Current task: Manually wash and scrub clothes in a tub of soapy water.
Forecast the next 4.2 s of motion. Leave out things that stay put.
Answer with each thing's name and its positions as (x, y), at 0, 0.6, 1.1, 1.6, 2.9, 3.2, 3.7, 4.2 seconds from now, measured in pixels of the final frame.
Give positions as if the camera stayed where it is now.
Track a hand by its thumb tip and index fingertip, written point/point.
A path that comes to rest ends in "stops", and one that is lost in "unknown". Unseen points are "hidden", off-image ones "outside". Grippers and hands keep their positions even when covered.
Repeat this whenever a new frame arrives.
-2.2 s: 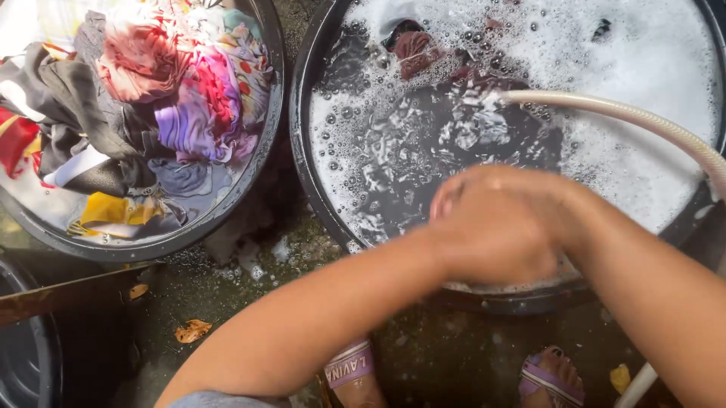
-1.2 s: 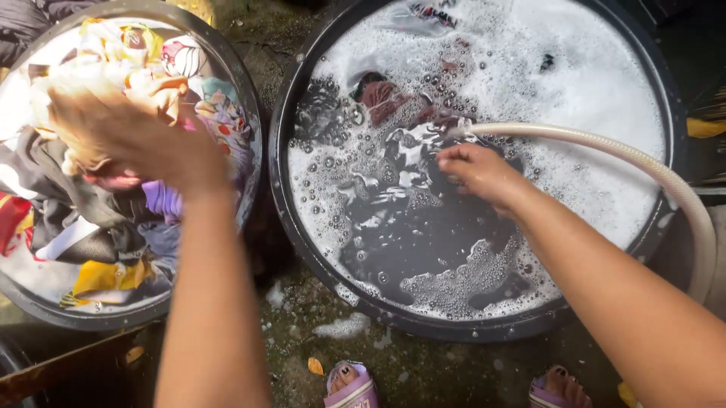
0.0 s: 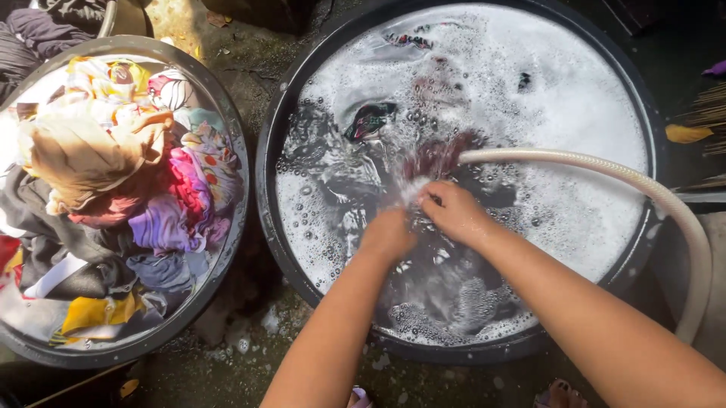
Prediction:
maroon garment: (429, 168) (319, 164) (339, 187) (284, 197) (370, 236) (390, 169) (375, 181) (366, 197)
left hand: (411, 235)/(402, 219) (294, 172)/(286, 101) (340, 148)/(333, 112) (145, 153)/(111, 110) (393, 178)/(407, 151) (439, 219)/(384, 136) (405, 143)/(354, 108) (361, 151)/(367, 159)
right hand: (419, 199)/(418, 195) (407, 184)/(410, 165) (371, 216)/(364, 205) (454, 160)/(441, 141) (413, 202)/(410, 154) (453, 102)/(432, 96) (477, 112)/(410, 108) (433, 141)/(422, 130)

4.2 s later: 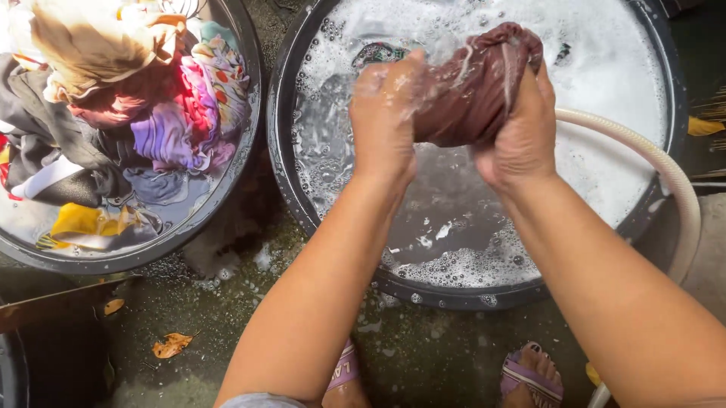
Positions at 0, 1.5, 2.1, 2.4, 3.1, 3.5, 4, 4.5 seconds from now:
maroon garment: (476, 88) (1, 148) (35, 134) stops
black-and-white checked garment: hidden (393, 39) (394, 75) (381, 143) (432, 35) (493, 17) (525, 31) (516, 69)
left hand: (413, 58)/(412, 72) outside (364, 68)/(379, 41) (349, 120)/(384, 91) (412, 2)/outside (490, 15)/outside (436, 28)/(491, 41) (455, 39)/(450, 33)
right hand: (512, 54)/(492, 41) (434, 127)/(430, 113) (393, 145)/(389, 140) (383, 193)/(377, 188) (513, 16)/(500, 22) (544, 55)/(483, 37) outside (514, 28)/(488, 26)

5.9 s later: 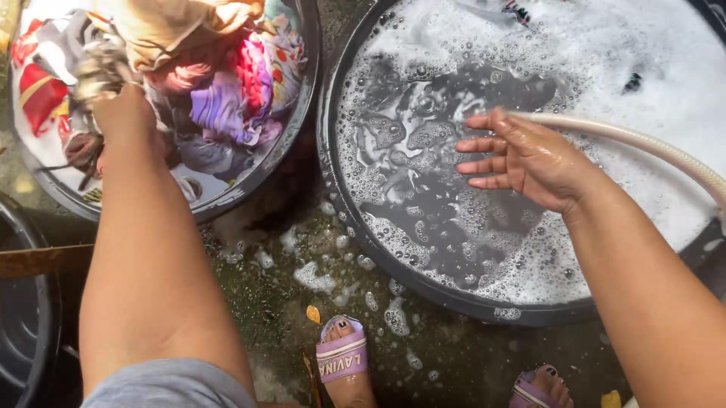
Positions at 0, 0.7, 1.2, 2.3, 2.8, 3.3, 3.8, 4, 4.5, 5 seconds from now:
black-and-white checked garment: (100, 77) (120, 56) stops
black patterned garment with gray inside: (510, 14) (510, 14) (510, 14) (457, 144) (471, 164) (501, 158) (485, 123) (488, 103) (590, 63) (564, 23)
left hand: (122, 66)/(97, 58) (463, 98)/(458, 54) (436, 109)/(433, 106) (498, 240)/(493, 236) (414, 164)/(424, 149) (448, 202)/(451, 181) (382, 109)/(366, 84) (394, 59)/(384, 31) (542, 164)/(532, 21) (525, 5)/outside
right hand: (500, 107)/(467, 122) (512, 104)/(493, 108) (521, 107)/(513, 103) (475, 170)/(481, 155) (499, 148)/(519, 121) (522, 109)/(517, 103) (588, 164)/(605, 109) (545, 163)/(593, 57) outside (689, 7)/(561, 1)

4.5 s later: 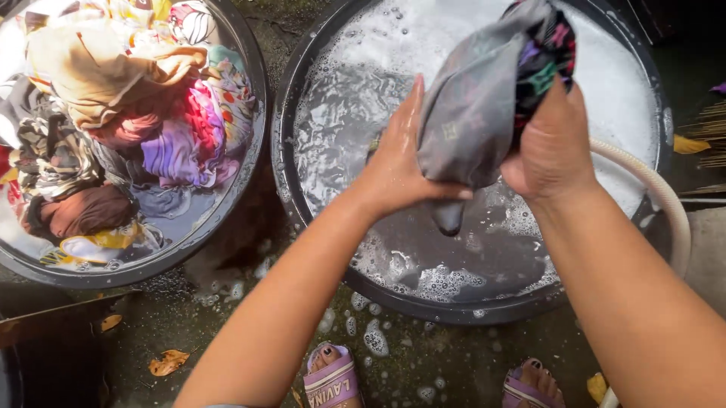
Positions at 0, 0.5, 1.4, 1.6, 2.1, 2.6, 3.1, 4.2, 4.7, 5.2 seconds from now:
black patterned garment with gray inside: (488, 102) (456, 75) (456, 121) (458, 170) (489, 269) outside (26, 117) stops
left hand: (469, 193)/(430, 78) (417, 71)/(400, 25) (453, 134)/(433, 116) (466, 182)/(463, 153) (492, 276)/(505, 260) outside (176, 99)/(145, 66) (342, 124)/(308, 88) (319, 129)/(297, 100) (99, 275)/(96, 203)
right hand: (533, 57)/(497, 55) (540, 60)/(450, 58) (474, 85)/(454, 90) (444, 126)/(424, 114) (437, 170)/(419, 167) (481, 114)/(473, 106) (504, 124)/(529, 120) (380, 137)/(378, 125) (516, 118)/(531, 107) outside

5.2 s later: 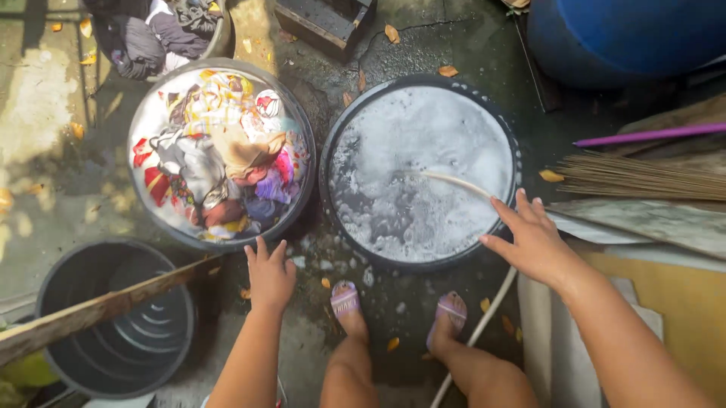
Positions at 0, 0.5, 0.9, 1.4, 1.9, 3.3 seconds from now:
left hand: (290, 262)/(284, 239) (352, 266)/(341, 231) (403, 264)/(393, 214) (513, 325)/(441, 202) (412, 273)/(310, 124) (235, 256)/(185, 207)
right hand: (482, 241)/(493, 200) (503, 278)/(504, 217) (509, 278)/(506, 211) (669, 322)/(453, 195) unknown

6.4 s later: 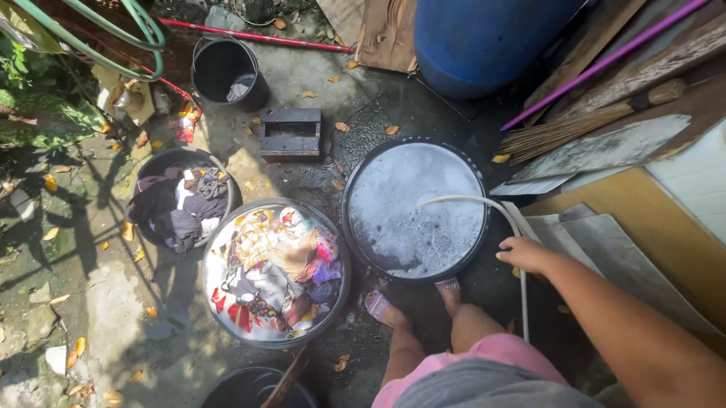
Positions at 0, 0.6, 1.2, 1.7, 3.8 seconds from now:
cream water hose: (503, 211) (503, 211) (506, 141) (480, 156) (560, 175)
worn gray-beige board: (607, 261) (607, 261) (607, 261) (607, 261) (636, 277)
left hand: (371, 374)/(342, 330) (424, 239)/(414, 235) (411, 249)/(405, 251) (465, 243)/(459, 232) (481, 167)/(474, 176)
right hand: (498, 255)/(503, 244) (502, 226)/(510, 219) (496, 180)/(506, 183) (456, 198)/(467, 202) (701, 344)/(703, 364)

